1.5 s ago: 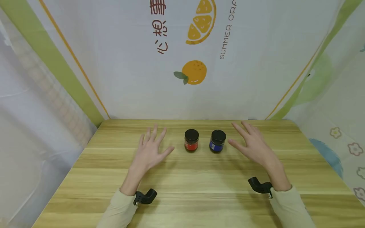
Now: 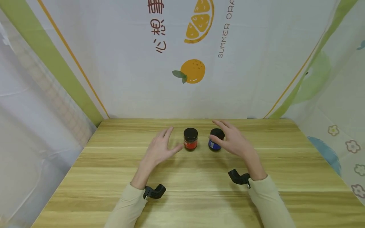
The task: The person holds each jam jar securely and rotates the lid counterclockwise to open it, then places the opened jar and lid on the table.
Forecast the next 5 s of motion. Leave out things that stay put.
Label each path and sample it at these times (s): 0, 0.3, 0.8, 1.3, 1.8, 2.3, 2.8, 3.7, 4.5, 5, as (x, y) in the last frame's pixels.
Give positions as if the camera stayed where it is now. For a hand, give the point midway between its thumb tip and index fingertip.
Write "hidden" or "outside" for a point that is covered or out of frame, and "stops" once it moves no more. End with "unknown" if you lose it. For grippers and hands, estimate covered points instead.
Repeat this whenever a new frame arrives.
left hand: (175, 136) (178, 136) (181, 136) (185, 136) (186, 137) (190, 142) (190, 142) (191, 143) (191, 146) (192, 148)
right hand: (209, 129) (203, 129) (198, 130) (193, 130) (190, 132) (187, 134) (186, 137) stops

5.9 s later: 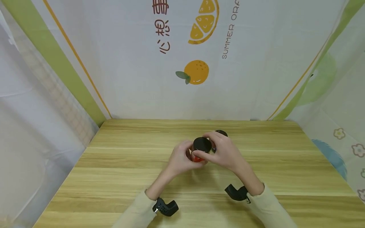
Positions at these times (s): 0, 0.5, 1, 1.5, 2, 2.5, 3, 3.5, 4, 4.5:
red-labeled glass jam jar: (199, 154) (199, 157) (199, 158) (199, 161) (200, 163) (201, 167) (200, 173) (199, 173) (197, 167) (196, 157)
black jar lid with white lining: (202, 144) (203, 147) (202, 148) (203, 150) (203, 151) (203, 154) (202, 158) (201, 159) (199, 152) (199, 145)
left hand: (200, 157) (201, 161) (201, 161) (203, 163) (204, 163) (203, 167) (200, 173) (199, 173) (198, 168) (200, 159)
right hand: (195, 147) (195, 151) (194, 151) (194, 153) (195, 152) (195, 156) (193, 159) (193, 158) (196, 150) (199, 145)

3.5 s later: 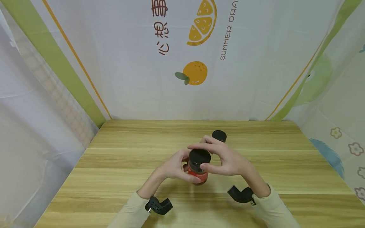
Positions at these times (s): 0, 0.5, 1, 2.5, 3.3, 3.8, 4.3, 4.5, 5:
red-labeled glass jam jar: (198, 172) (196, 166) (195, 156) (197, 157) (197, 160) (196, 158) (193, 153) (192, 151) (190, 146)
black jar lid with white lining: (200, 158) (198, 152) (198, 144) (201, 147) (201, 149) (201, 146) (204, 142) (205, 141) (207, 137)
left hand: (198, 172) (197, 167) (199, 158) (199, 160) (201, 162) (199, 161) (197, 157) (195, 157) (192, 151)
right hand: (192, 157) (195, 149) (198, 145) (196, 149) (195, 151) (197, 148) (200, 143) (201, 142) (203, 139)

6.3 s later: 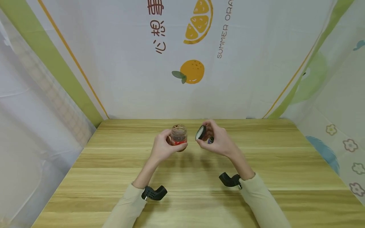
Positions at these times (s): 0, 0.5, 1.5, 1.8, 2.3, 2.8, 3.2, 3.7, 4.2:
red-labeled glass jam jar: (179, 137) (177, 137) (172, 138) (172, 139) (171, 139) (170, 139) (169, 138) stops
black jar lid with white lining: (201, 133) (198, 132) (193, 140) (192, 142) (191, 143) (189, 143) (187, 142) stops
left hand: (180, 141) (178, 142) (173, 140) (173, 141) (173, 142) (172, 142) (171, 141) stops
right hand: (196, 134) (194, 133) (189, 141) (189, 144) (188, 145) (185, 145) stops

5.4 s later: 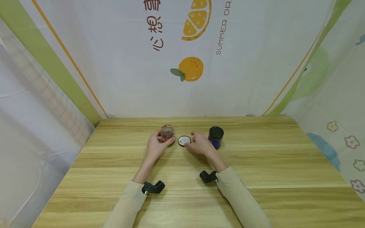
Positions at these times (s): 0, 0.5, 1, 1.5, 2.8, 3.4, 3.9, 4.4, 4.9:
left hand: (168, 136) (165, 132) (162, 129) (161, 127) (174, 128) (184, 133) (190, 135) (196, 137) (202, 138)
right hand: (185, 139) (185, 135) (184, 132) (185, 130) (192, 127) (200, 125) (206, 125) (212, 127) (212, 131)

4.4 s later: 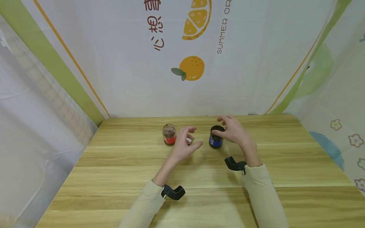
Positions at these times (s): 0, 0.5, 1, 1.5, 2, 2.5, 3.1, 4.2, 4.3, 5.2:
blue-labeled jam jar with black lid: (217, 137) (217, 137) (217, 137) (217, 137) (216, 138) (216, 138) (214, 136) (208, 135) (207, 135) (199, 141)
left hand: (197, 136) (203, 137) (209, 137) (214, 137) (215, 138) (215, 138) (214, 137) (211, 138) (210, 138) (203, 146)
right hand: (213, 126) (213, 130) (212, 132) (212, 132) (211, 134) (211, 134) (208, 132) (203, 131) (202, 131) (195, 140)

